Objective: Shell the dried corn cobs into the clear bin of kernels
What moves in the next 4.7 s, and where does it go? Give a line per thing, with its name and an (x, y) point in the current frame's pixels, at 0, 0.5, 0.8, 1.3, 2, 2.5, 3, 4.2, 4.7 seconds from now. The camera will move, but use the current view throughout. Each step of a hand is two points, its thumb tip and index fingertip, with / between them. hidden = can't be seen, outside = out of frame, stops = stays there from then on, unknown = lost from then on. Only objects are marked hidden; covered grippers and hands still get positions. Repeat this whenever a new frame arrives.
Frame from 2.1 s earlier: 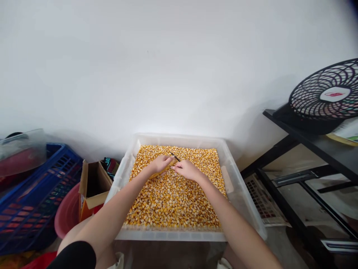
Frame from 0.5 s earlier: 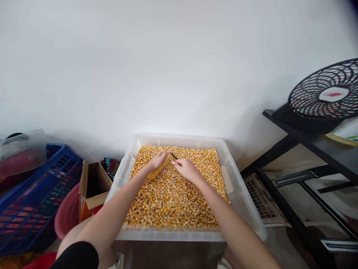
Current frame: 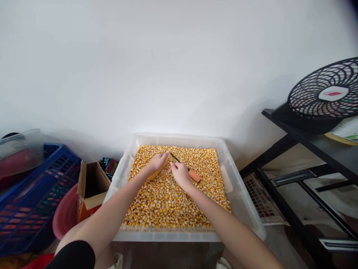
left hand: (169, 152)/(166, 162) (170, 154)/(167, 164) (173, 159)/(169, 166) (174, 159)/(170, 167) (172, 158)/(168, 166) (176, 159)/(170, 167) (171, 153)/(171, 159) stops
right hand: (171, 163)/(170, 171) (172, 164)/(175, 172) (174, 167)/(177, 174) (172, 174)/(175, 179) (174, 166)/(177, 173) (173, 177)/(177, 181) (173, 163)/(176, 171) stops

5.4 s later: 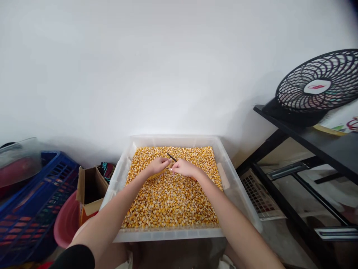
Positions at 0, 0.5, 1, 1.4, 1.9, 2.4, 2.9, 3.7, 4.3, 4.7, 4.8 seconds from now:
left hand: (171, 161)/(165, 168) (172, 163)/(167, 169) (160, 149)/(162, 160) (158, 150)/(161, 156) (159, 151)/(160, 158) (159, 152)/(160, 157) (161, 153)/(161, 159) (172, 159)/(168, 164) (165, 154)/(164, 161) (173, 161)/(169, 165) (174, 163)/(169, 167)
right hand: (170, 170)/(174, 176) (171, 171)/(175, 176) (169, 170)/(173, 176) (163, 171)/(166, 177) (162, 173)/(165, 176) (161, 173)/(164, 177) (162, 174)/(164, 177) (166, 177)/(171, 182) (163, 173)/(166, 177) (166, 176)/(168, 179) (166, 177)/(169, 180)

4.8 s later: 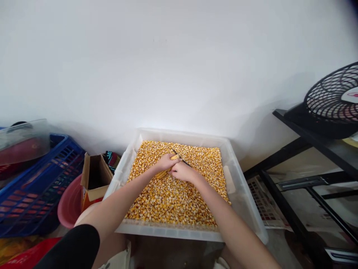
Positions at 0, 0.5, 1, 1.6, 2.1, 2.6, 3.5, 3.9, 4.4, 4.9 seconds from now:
dried yellow corn cob: (166, 169) (164, 166) (163, 165) (166, 169) (163, 164) (166, 168) (163, 164) (162, 162) (163, 164) (165, 167)
left hand: (180, 160)/(175, 163) (175, 152)/(171, 159) (174, 151)/(171, 158) (181, 160)/(175, 164) (173, 150)/(171, 157) (180, 157)/(174, 163) (169, 146)/(171, 159) (165, 143)/(168, 155) (166, 145)/(169, 157) (177, 152)/(172, 161)

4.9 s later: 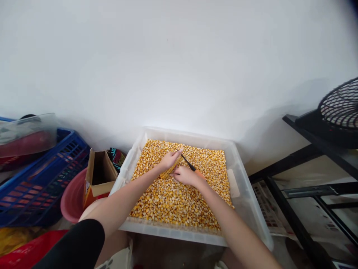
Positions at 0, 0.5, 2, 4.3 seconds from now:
left hand: (183, 152)/(177, 162) (172, 144)/(175, 156) (180, 151)/(178, 161) (163, 142)/(170, 151)
right hand: (173, 176)/(175, 180) (174, 174)/(178, 180) (173, 175)/(173, 178) (171, 161)/(169, 154)

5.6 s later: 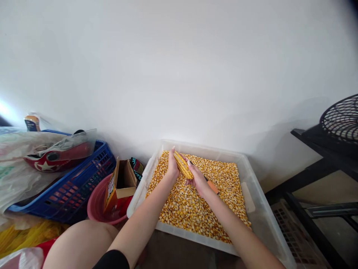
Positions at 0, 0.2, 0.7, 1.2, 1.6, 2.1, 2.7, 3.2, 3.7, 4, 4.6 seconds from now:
dried yellow corn cob: (183, 165) (191, 159) (197, 162) (197, 165) (182, 158) (179, 162) (180, 172) stops
small green-handled pick tool: hidden (200, 190) (200, 190) (200, 190) (200, 190) hidden hidden hidden (187, 176) (189, 171) hidden
left hand: (174, 148)/(182, 155) (182, 150)/(183, 151) (199, 166)/(195, 161) (194, 165)/(198, 166) (187, 150)/(188, 155) (174, 147)/(182, 153) (180, 157)/(185, 161) (180, 158)/(184, 163) (185, 161)/(184, 166) (185, 161)/(182, 165) (184, 163)/(181, 167)
right hand: (189, 164)/(184, 165) (202, 158)/(201, 159) (205, 156)/(205, 157) (204, 157)/(203, 160) (200, 162)/(199, 166) (196, 177)/(197, 181) (190, 170)/(188, 172) (188, 170)/(188, 178) (188, 171)/(189, 179) (190, 170)/(191, 178) (190, 172)/(192, 180)

